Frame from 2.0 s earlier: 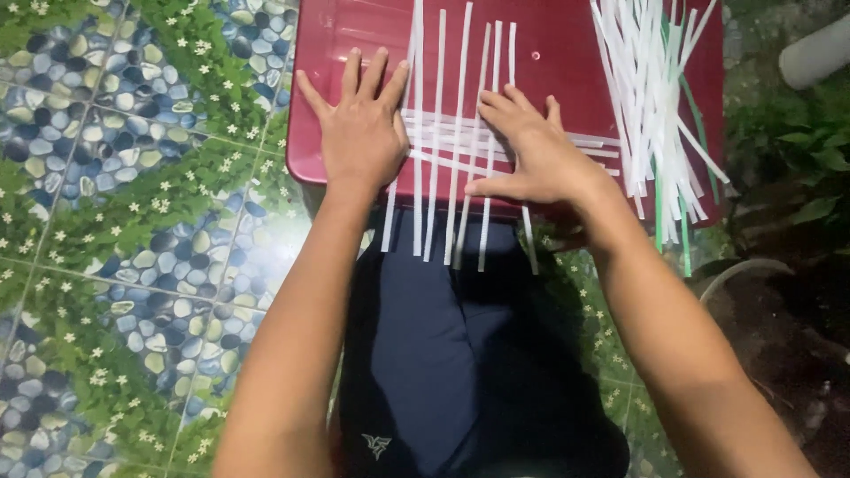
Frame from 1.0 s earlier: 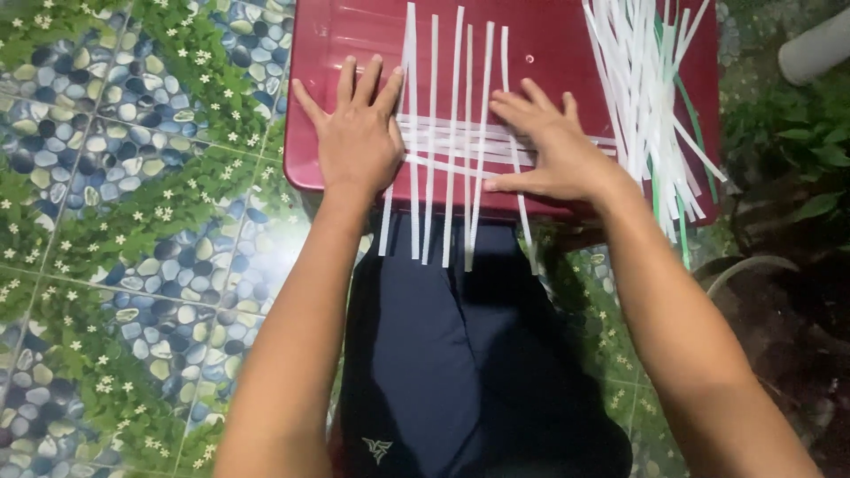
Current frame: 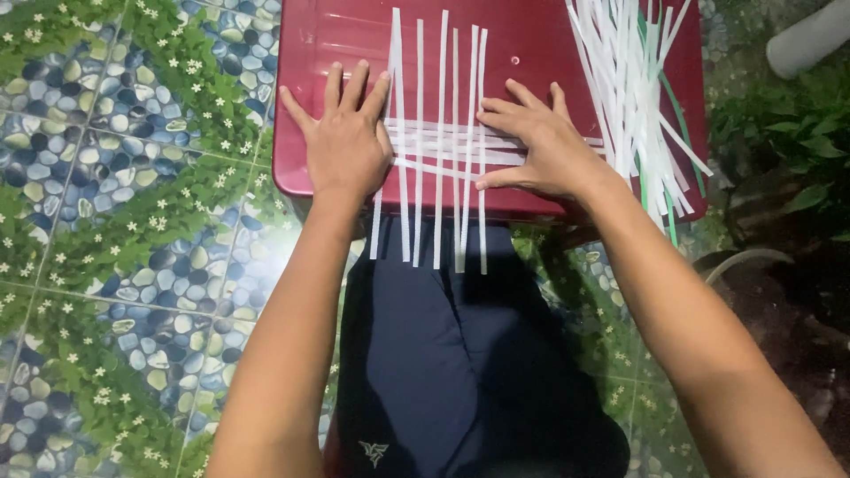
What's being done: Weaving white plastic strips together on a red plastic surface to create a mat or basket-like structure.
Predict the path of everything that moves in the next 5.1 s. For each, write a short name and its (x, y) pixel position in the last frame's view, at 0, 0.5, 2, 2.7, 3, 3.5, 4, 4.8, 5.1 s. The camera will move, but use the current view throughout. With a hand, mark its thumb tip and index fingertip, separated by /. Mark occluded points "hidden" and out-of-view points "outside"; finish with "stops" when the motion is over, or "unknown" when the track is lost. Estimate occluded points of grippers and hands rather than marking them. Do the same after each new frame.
right hand: (481, 191)/(477, 117) (486, 196)/(481, 119) (398, 173)/(393, 101) (422, 176)/(423, 96) (424, 176)/(431, 90) (451, 184)/(450, 97) (453, 181)/(453, 94) (496, 170)/(509, 90) (485, 193)/(506, 124)

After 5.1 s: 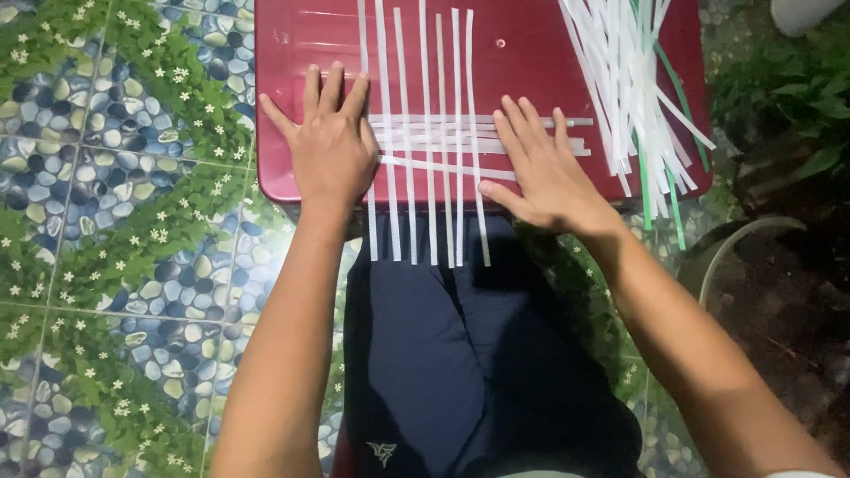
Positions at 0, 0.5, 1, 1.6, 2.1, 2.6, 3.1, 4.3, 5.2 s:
woven lattice of white plastic strips: (429, 139) (432, 138) (430, 139) (430, 138) (429, 135) (427, 136) (425, 137) (419, 172) (419, 175)
left hand: (357, 123)/(365, 78) (357, 122)/(368, 81) (360, 122)/(368, 78) (359, 123)/(367, 80) (358, 123)/(366, 81) (357, 123)/(365, 83) (356, 124)/(364, 82) (274, 100)/(284, 72) (269, 102)/(286, 76)
right hand: (476, 185)/(494, 111) (480, 194)/(494, 110) (480, 201)/(476, 114) (487, 173)/(478, 124) (482, 158)/(477, 125) (480, 152)/(470, 120) (433, 163)/(421, 94) (447, 197)/(434, 150) (448, 198)/(442, 159)

